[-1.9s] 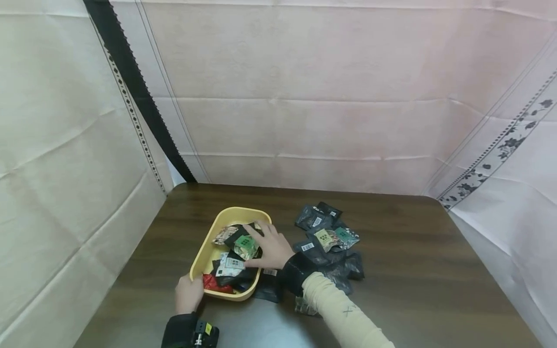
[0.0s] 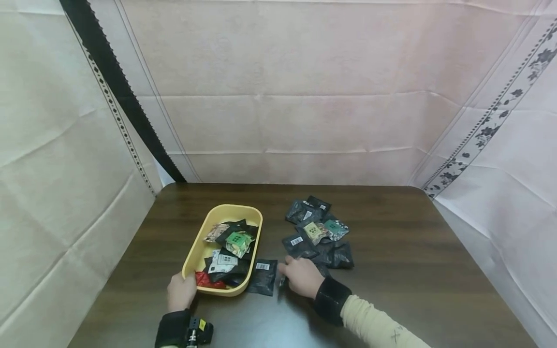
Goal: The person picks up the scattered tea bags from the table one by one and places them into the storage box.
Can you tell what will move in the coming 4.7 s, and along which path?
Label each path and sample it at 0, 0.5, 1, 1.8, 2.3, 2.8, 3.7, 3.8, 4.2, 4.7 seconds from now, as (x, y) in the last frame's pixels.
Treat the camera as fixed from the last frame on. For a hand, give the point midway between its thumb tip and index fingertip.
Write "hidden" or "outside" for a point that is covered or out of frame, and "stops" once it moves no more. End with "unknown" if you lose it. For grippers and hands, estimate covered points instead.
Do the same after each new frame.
green-label tea bag: (282, 282) (226, 249) (218, 262) stops
black tea bag with barcode: (326, 275) (326, 275) (326, 275) (316, 283) (310, 288) (311, 291) (223, 239) (218, 247) (223, 250) (223, 250)
right hand: (284, 275) (232, 254) (207, 254) (277, 281) (302, 292) (309, 292) (222, 255) (213, 256) (213, 256) (262, 240)

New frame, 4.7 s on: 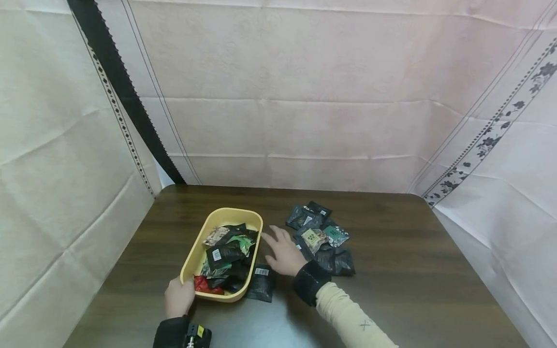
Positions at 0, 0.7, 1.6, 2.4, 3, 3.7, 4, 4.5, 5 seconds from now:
black tea bag with barcode: (302, 248) (289, 255) (262, 237) (233, 232) stops
yellow-label tea bag: (313, 239) (313, 239) (313, 239) (313, 239) (313, 239) (300, 239) (298, 240) (294, 246) (292, 232)
right hand: (262, 244) (285, 261) (261, 240) (218, 250) (265, 249) (295, 241) (296, 242) (296, 245) (292, 233)

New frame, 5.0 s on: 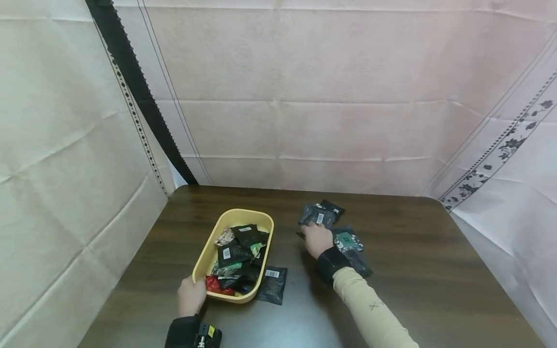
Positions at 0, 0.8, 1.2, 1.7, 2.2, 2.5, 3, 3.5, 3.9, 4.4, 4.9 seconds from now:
yellow-label tea bag: (302, 234) (241, 235) (245, 229) stops
black tea bag with barcode: (331, 267) (331, 267) (331, 267) (331, 267) (334, 267) (335, 267) (327, 267) (320, 255) (294, 245) (253, 247) (225, 253)
right hand: (302, 235) (240, 238) (216, 246) (256, 244) (302, 255) (317, 264) (325, 267) (322, 255) (296, 244) (254, 242) (221, 260)

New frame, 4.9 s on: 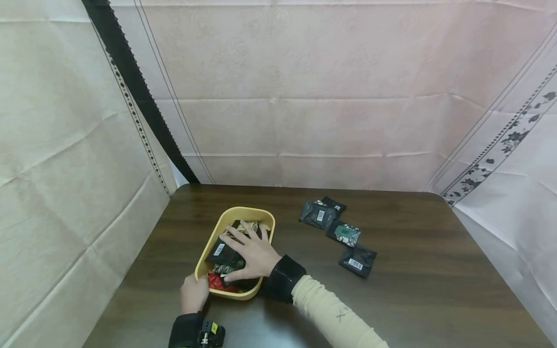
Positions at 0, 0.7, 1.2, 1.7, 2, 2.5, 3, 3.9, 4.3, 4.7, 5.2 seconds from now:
black tea bag with barcode: (358, 261) (358, 261) (358, 261) (358, 261) (351, 261) (350, 266) (328, 255) (251, 243) (250, 250) (249, 257) (249, 257)
right hand: (221, 257) (257, 252) (304, 252) (338, 259) (341, 260) (349, 270) (326, 258) (246, 247) (224, 247) (252, 244) (311, 233)

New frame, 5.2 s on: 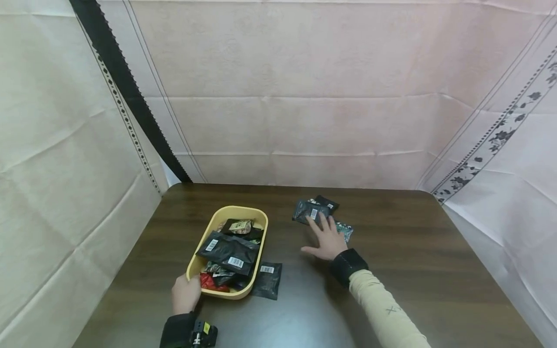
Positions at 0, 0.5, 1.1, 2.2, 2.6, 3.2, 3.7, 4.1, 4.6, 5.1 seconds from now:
teal-label tea bag: (344, 231) (344, 231) (325, 228) (252, 218) (245, 226) (237, 235) stops
black tea bag with barcode: (310, 213) (310, 213) (310, 213) (310, 213) (310, 213) (310, 213) (300, 213) (299, 216) (296, 222) (295, 216)
right hand: (303, 232) (321, 227) (319, 231) (246, 220) (213, 238) (243, 224) (293, 213) (295, 217) (295, 226) (293, 220)

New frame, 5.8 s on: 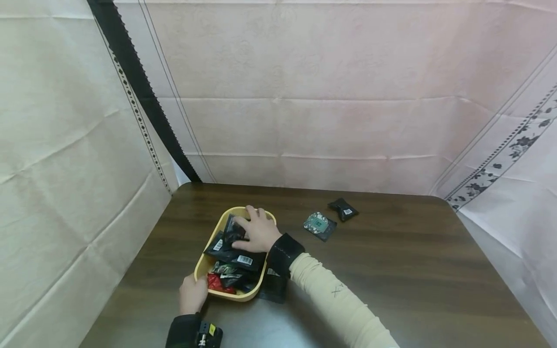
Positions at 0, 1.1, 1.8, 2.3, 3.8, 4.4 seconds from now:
teal-label tea bag: (319, 225) (319, 225) (312, 223) (308, 230) (240, 239) (240, 239)
right hand: (233, 229) (311, 217) (303, 226) (305, 233) (285, 212) (329, 217)

